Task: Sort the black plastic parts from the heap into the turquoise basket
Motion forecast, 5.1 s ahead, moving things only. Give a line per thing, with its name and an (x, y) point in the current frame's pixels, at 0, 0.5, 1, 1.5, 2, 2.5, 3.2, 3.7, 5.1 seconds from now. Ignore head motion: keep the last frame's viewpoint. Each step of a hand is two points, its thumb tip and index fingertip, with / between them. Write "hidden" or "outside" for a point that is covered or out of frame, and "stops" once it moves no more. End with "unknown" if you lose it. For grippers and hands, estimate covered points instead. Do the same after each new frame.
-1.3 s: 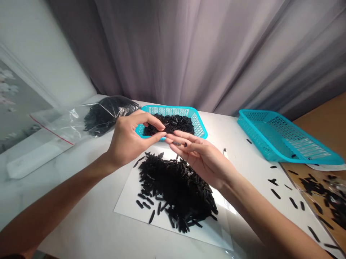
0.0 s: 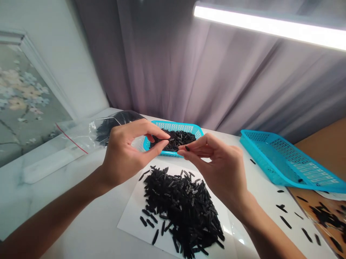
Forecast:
small black plastic part: (187, 148) (185, 154) (181, 150) (180, 150) hidden hidden hidden hidden hidden
heap of black plastic parts: (183, 209) (183, 209) (183, 209) (183, 209) (183, 209) (183, 209) (183, 209) (177, 203) (178, 205)
left hand: (166, 139)/(168, 140) (172, 152)/(182, 157) (170, 146)/(178, 154) (171, 147)/(178, 152) (168, 144)/(174, 141) (181, 166)/(184, 153) (180, 233)/(195, 186) (144, 236)/(164, 173) outside/(187, 201)
right hand: (180, 150)/(190, 153) (180, 153)/(188, 159) (179, 154)/(179, 152) (179, 153)/(179, 155) (190, 136)/(190, 126) (220, 121)/(219, 125) (311, 232)/(308, 209) (192, 254)/(196, 181) (186, 194)/(180, 170)

